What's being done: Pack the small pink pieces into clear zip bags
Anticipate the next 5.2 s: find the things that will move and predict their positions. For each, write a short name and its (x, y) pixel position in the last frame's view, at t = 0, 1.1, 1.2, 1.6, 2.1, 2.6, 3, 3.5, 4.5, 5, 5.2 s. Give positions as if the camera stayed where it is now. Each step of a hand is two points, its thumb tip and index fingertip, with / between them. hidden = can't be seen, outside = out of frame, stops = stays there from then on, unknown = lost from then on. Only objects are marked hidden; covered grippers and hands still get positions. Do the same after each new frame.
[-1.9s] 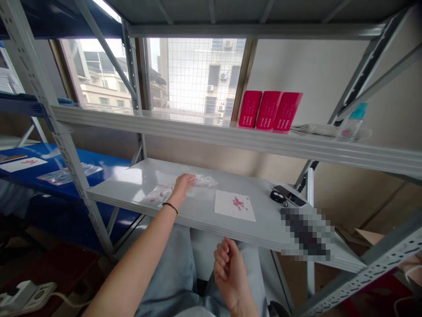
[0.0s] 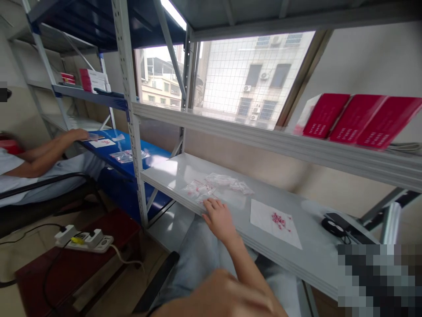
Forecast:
clear zip bag: (205, 202) (231, 246) (233, 254) (237, 275) (234, 278) (237, 284) (239, 261) (220, 255) (221, 226) (216, 175) hidden
left hand: (215, 262)/(220, 260) (227, 242)/(228, 247) (225, 244)/(222, 244) (242, 267)/(242, 275) (232, 268)/(236, 279) (233, 277)/(231, 289) (260, 307)/outside (229, 248)/(228, 249) (230, 218)/(231, 217) (221, 171)/(217, 168) (214, 180)/(212, 178)
right hand: (207, 212)/(203, 201) (241, 247)/(241, 260) (244, 258)/(243, 271) (237, 270)/(236, 282) (236, 272)/(237, 285) (247, 289)/(237, 294) (245, 272)/(241, 260) (236, 266)/(235, 266) (257, 264)/(259, 282) unknown

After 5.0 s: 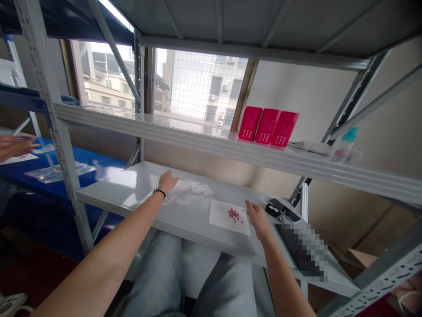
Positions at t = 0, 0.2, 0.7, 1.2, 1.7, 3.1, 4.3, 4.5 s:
clear zip bag: hidden hidden (160, 201) (197, 220) (198, 278) (194, 282) (176, 257) (176, 264)
left hand: (181, 178)/(177, 175) (173, 188)/(172, 187) (171, 202)/(173, 204) (189, 215)/(191, 224) (194, 262)/(195, 273) (187, 275)/(189, 284) (180, 243)/(183, 244) (178, 247)/(183, 249)

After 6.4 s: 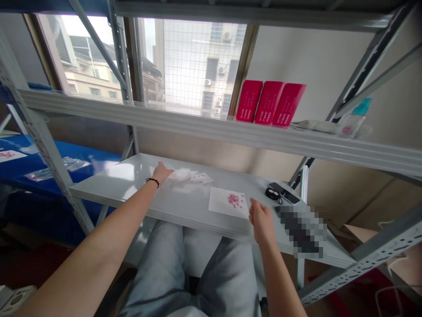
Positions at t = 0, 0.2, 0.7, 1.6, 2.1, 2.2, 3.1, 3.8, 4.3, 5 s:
clear zip bag: hidden hidden (155, 187) (160, 189) (157, 189) (158, 189) (193, 252) outside outside outside
left hand: (176, 166)/(168, 163) (167, 173)/(162, 169) (156, 190)/(157, 190) (161, 193)/(164, 191) (160, 193)/(164, 193) (160, 192)/(163, 192) (190, 245)/(192, 253) outside unknown
right hand: (251, 198)/(255, 212) (240, 189)/(241, 199) (235, 192)/(235, 196) (240, 181)/(238, 182) (229, 182)/(232, 184) (235, 185)/(234, 184) (204, 261)/(201, 266) outside unknown

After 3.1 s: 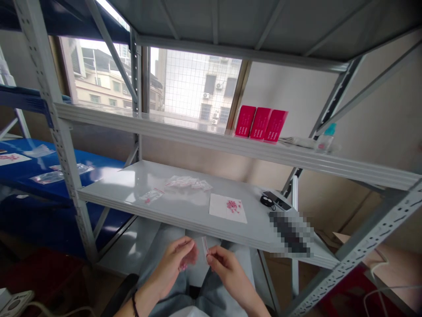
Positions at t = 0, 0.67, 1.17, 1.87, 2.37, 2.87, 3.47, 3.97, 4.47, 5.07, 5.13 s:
clear zip bag: (197, 249) outside (201, 316) (199, 314) (197, 294) (203, 268) (199, 304) (197, 271) (203, 292) (204, 264) (204, 261)
left hand: (195, 243)/(196, 250) (205, 305)/(203, 306) unknown
right hand: (208, 256)/(204, 261) (203, 312)/(206, 316) unknown

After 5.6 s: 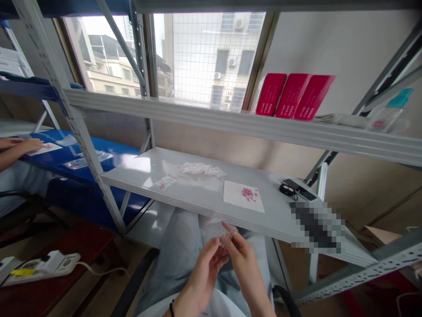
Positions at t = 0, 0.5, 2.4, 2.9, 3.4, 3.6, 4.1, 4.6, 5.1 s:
clear zip bag: (220, 229) (200, 237) (212, 246) (212, 219) hidden hidden hidden hidden hidden
clear zip bag: (165, 183) (165, 183) (165, 183) (165, 183) (165, 183) (165, 183) (166, 182) (169, 179) (213, 242)
left hand: (217, 240)/(225, 242) (202, 228)/(203, 225) (220, 239)/(217, 232) (213, 215)/(214, 213) unknown
right hand: (223, 237)/(220, 224) (206, 244)/(202, 249) (218, 244)/(215, 244) (228, 238)/(231, 251) (258, 185)/(260, 195) (252, 181)/(250, 189) (248, 183)/(247, 188) (252, 180)/(251, 184) (224, 240)/(217, 240)

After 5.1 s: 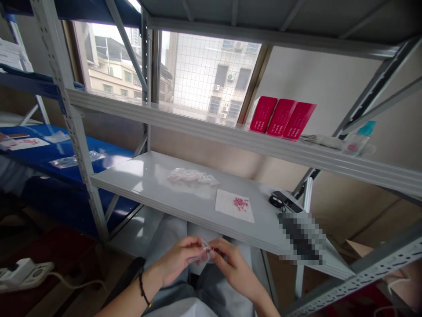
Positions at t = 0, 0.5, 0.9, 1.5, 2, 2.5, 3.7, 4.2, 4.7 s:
clear zip bag: (203, 253) (201, 257) (203, 257) (203, 257) (204, 260) (201, 265) hidden (212, 248) (176, 247)
left hand: (205, 251)/(207, 252) (194, 239)/(195, 242) (207, 254)/(206, 263) (205, 252)/(204, 265) (204, 258)/(202, 269) (197, 262)/(200, 271) (200, 258)/(203, 268) (220, 275)/(222, 293) (190, 240)/(192, 236)
right hand: (214, 251)/(208, 250) (211, 254)/(211, 263) (203, 256)/(203, 264) (202, 256)/(203, 263) (204, 254)/(204, 265) (202, 258)/(202, 268) (210, 261)/(200, 262) (215, 251)/(212, 245) (186, 249)/(183, 248)

